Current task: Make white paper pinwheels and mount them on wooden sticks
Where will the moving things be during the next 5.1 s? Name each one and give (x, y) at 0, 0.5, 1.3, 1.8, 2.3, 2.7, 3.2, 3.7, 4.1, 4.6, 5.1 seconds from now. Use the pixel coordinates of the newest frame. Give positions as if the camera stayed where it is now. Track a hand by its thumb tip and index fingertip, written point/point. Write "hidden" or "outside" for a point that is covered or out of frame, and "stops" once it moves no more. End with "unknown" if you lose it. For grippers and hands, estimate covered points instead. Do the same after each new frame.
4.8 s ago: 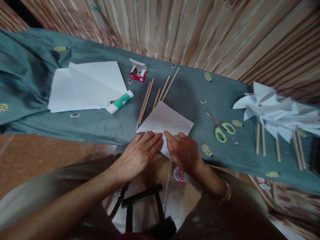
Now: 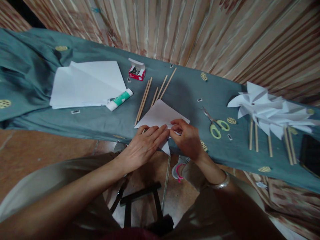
white paper square with diagonal cuts (unfinished pinwheel): (162, 125) (162, 125) (163, 124) (162, 125) (162, 124) (161, 127) (159, 127) (165, 123) (170, 119) (171, 125) (169, 128)
left hand: (159, 144)/(169, 132) (159, 143)/(170, 131) (163, 140)/(169, 133) (162, 142)/(170, 132) (159, 148)/(169, 132) (150, 143)/(161, 127) (142, 129)/(147, 114) (157, 128)/(164, 108) (169, 116)/(166, 97) (168, 118)/(170, 102) (167, 123)/(168, 107)
right hand: (171, 130)/(169, 124) (171, 130)/(169, 124) (178, 127)/(171, 123) (182, 125)/(174, 122) (183, 122)/(179, 115) (185, 125)/(181, 122) (187, 128)/(182, 121) (193, 138)/(187, 129) (187, 143)/(184, 124) (192, 145)/(190, 123) (186, 149)/(182, 134)

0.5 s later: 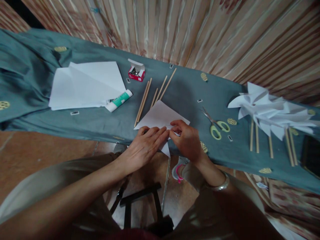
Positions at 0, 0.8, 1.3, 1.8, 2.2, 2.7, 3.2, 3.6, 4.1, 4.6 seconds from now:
white paper square with diagonal cuts (unfinished pinwheel): (162, 126) (162, 125) (162, 126) (162, 125) (161, 128) (159, 128) (165, 124) (170, 120) (171, 126) (169, 129)
left hand: (159, 144)/(170, 132) (163, 141)/(169, 134) (162, 143)/(170, 133) (158, 149)/(169, 133) (150, 144)/(161, 128) (142, 130)/(146, 115) (156, 129)/(164, 109) (168, 117)/(166, 98) (168, 119)/(170, 103) (167, 124)/(168, 108)
right hand: (171, 131)/(169, 125) (178, 128)/(171, 125) (182, 126)/(174, 123) (183, 124)/(179, 116) (185, 126)/(181, 123) (187, 129)/(182, 122) (193, 139)/(187, 130) (187, 144)/(184, 125) (192, 146)/(190, 124) (186, 151)/(181, 135)

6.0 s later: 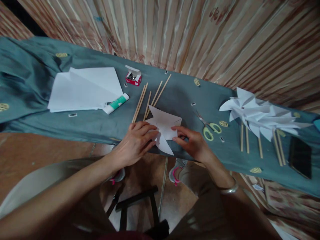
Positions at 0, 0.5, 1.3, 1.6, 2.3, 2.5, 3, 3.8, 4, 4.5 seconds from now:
left hand: (156, 142)/(160, 135) (155, 144)/(160, 135) (155, 145)/(161, 135) (155, 145)/(161, 135) (155, 151)/(170, 136) (153, 150)/(167, 135) (153, 150)/(168, 134) (154, 150)/(166, 133) (154, 150)/(167, 131) (155, 146)/(164, 125)
right hand: (174, 138)/(170, 129) (174, 133)/(170, 132) (168, 132)/(166, 128) (168, 132)/(166, 128) (169, 131)/(166, 128) (169, 132)/(166, 128) (169, 131)/(165, 128) (168, 131)/(165, 128) (166, 132)/(164, 133) (165, 136)/(161, 133)

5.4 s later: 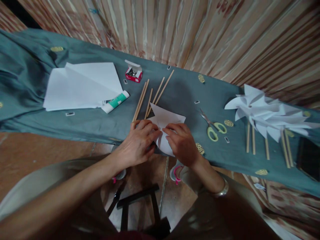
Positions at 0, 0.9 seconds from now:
right hand: (167, 135)/(161, 130) (179, 117)/(175, 108)

